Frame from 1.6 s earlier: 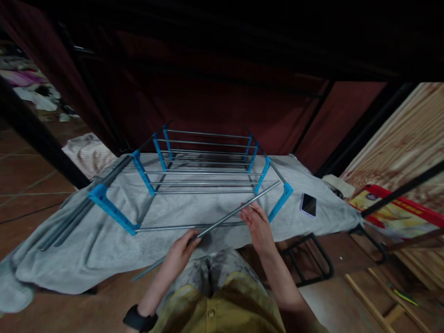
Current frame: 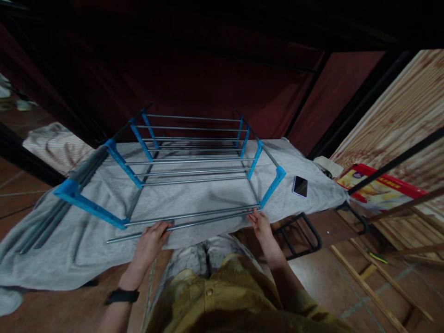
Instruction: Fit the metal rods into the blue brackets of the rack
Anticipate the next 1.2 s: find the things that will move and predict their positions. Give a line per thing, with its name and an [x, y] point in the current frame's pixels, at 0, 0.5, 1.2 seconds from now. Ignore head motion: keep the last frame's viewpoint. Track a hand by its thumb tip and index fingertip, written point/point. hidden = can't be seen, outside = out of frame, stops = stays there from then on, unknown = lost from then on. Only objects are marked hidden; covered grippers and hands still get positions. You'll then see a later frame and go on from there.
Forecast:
long silver metal rod: [187, 225] [196, 225] [202, 226]
left hand: [169, 231]/[171, 229] [157, 235]/[164, 232] [127, 244]/[129, 236]
right hand: [253, 207]/[255, 211] [254, 213]/[257, 214] [256, 216]/[260, 214]

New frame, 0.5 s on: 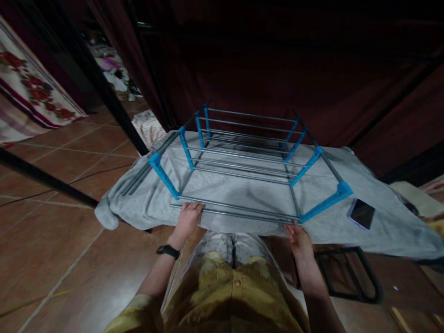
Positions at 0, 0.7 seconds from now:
left hand: [201, 211]/[205, 211] [179, 211]/[181, 205]

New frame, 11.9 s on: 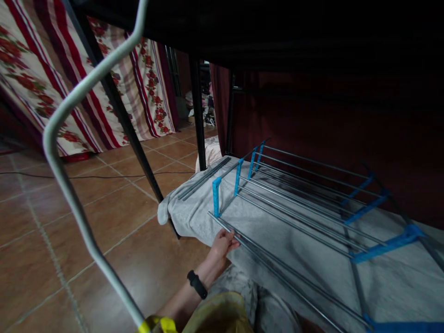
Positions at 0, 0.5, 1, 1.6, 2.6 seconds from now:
long silver metal rod: [264, 263] [254, 243] [323, 251] [286, 277] [284, 277]
left hand: [237, 229]/[234, 233] [263, 247]/[260, 247] [281, 276]/[286, 266] [253, 265]/[260, 265] [225, 234]/[228, 235]

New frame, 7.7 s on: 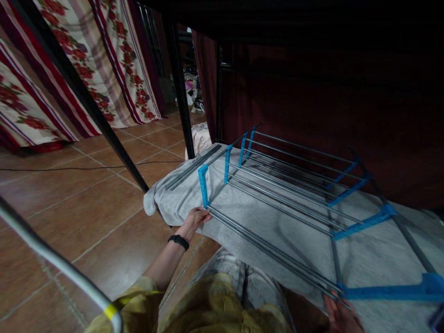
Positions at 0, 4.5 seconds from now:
long silver metal rod: [264, 250] [329, 242]
left hand: [212, 212]/[206, 210] [270, 261]/[278, 258]
right hand: [334, 301]/[328, 294] [268, 281]/[266, 273]

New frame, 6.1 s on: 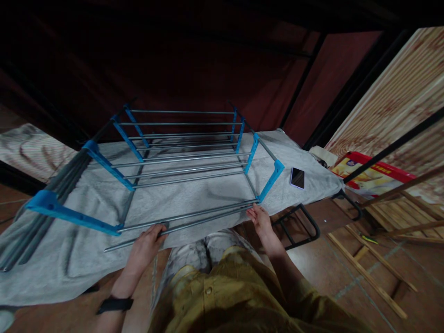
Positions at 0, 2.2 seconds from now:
long silver metal rod: [189, 225] [208, 222]
left hand: [166, 234]/[166, 233] [138, 243]/[143, 239]

